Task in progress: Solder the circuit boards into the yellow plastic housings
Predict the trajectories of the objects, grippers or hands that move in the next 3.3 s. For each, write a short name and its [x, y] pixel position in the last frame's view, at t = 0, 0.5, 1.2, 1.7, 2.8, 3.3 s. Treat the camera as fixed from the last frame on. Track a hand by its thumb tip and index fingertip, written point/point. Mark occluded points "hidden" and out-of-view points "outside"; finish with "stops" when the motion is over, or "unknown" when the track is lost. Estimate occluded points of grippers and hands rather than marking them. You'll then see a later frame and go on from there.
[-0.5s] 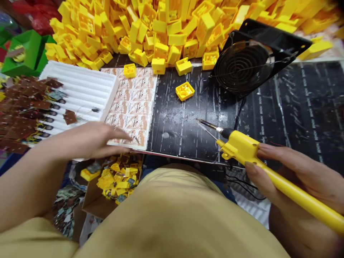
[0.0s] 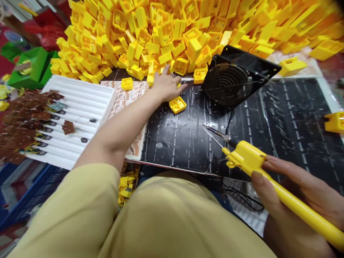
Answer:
yellow soldering gun: hidden hidden [191, 114] [194, 123] [185, 131] [185, 132]
yellow plastic housing: [177, 105] [177, 105] [177, 141] [176, 144] [183, 151] [181, 151]
yellow plastic housing: [177, 84] [152, 143] [148, 137] [158, 147] [169, 148] [163, 150]
yellow plastic housing: [152, 80] [152, 80] [152, 80] [152, 80] [153, 146] [153, 145]
left hand: [184, 88]/[180, 83] [157, 142]/[161, 134] [155, 143]/[152, 128] [162, 139]/[164, 122] [153, 149]/[155, 133] [74, 109]/[74, 115]

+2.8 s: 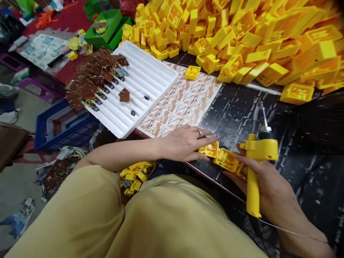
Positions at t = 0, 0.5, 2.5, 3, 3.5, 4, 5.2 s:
yellow soldering gun: [260, 150] [275, 155] hidden [265, 190] [260, 190] [274, 188] [284, 192]
yellow plastic housing: [243, 171] [251, 172] [255, 174] stops
brown circuit board with wires: [125, 95] [130, 89] hidden hidden hidden hidden hidden
left hand: [204, 151]/[210, 135] [146, 77]/[138, 83] [203, 144]/[200, 147] [204, 145]/[200, 146] [206, 145]/[201, 146] [207, 144]/[203, 144] [207, 141]/[204, 143]
right hand: [230, 169]/[238, 154] [237, 167]/[249, 154] unknown

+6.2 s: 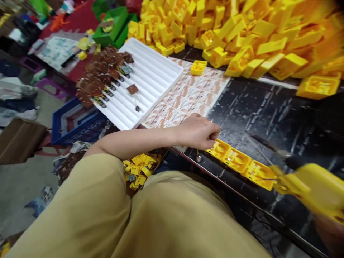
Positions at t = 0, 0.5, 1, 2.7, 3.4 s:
yellow soldering gun: hidden hidden outside [324, 225] [303, 217]
brown circuit board with wires: [132, 89] [132, 90] [240, 156] hidden hidden
left hand: [211, 141]/[209, 142] [134, 90]/[128, 87] [257, 153]/[263, 144] [222, 151]/[218, 154] [224, 151]/[219, 152]

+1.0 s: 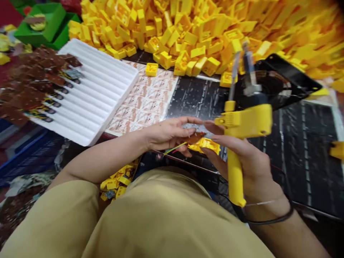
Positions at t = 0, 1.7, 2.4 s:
yellow soldering gun: [245, 122] [247, 169] [237, 168]
left hand: [202, 132]/[207, 124] [185, 139]/[183, 142] [186, 138]/[183, 140]
right hand: [203, 152]/[205, 139] [247, 181]/[266, 165] [246, 182]/[249, 182]

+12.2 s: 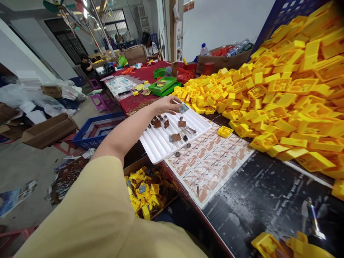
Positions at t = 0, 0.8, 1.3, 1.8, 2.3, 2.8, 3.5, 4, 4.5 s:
yellow plastic housing: hidden hidden hidden [270, 251] outside outside [289, 257] [272, 250] [271, 250]
brown circuit board with wires: [157, 123] [157, 123] [159, 122] [183, 118] outside outside hidden hidden hidden
blue-green circuit board with wires: [182, 108] [186, 130] stops
left hand: [180, 106]/[178, 103] [170, 102]/[170, 107] [162, 123]/[159, 123] [185, 110]/[183, 114] [314, 240]/[282, 224] [317, 251]/[302, 245] [268, 232]/[259, 226] [252, 228]/[249, 227] [256, 232]/[249, 227]

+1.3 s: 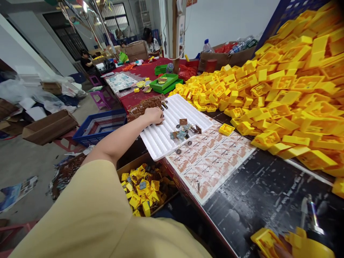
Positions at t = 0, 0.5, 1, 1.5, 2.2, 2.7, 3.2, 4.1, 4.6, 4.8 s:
yellow soldering gun: hidden [315, 257] outside outside outside hidden hidden outside hidden outside
yellow plastic housing: hidden [269, 246] [294, 255] [294, 255] [289, 252] [271, 244] stops
brown circuit board with wires: [160, 119] [185, 115] outside outside hidden hidden hidden hidden hidden hidden
left hand: [163, 120]/[160, 120] [187, 106]/[184, 111] [315, 234]/[283, 219] [318, 246]/[302, 240] [269, 227]/[260, 221] [252, 223]/[248, 222] [256, 227]/[248, 222] [261, 229]/[246, 220] [259, 225]/[255, 223] [261, 226]/[259, 226]

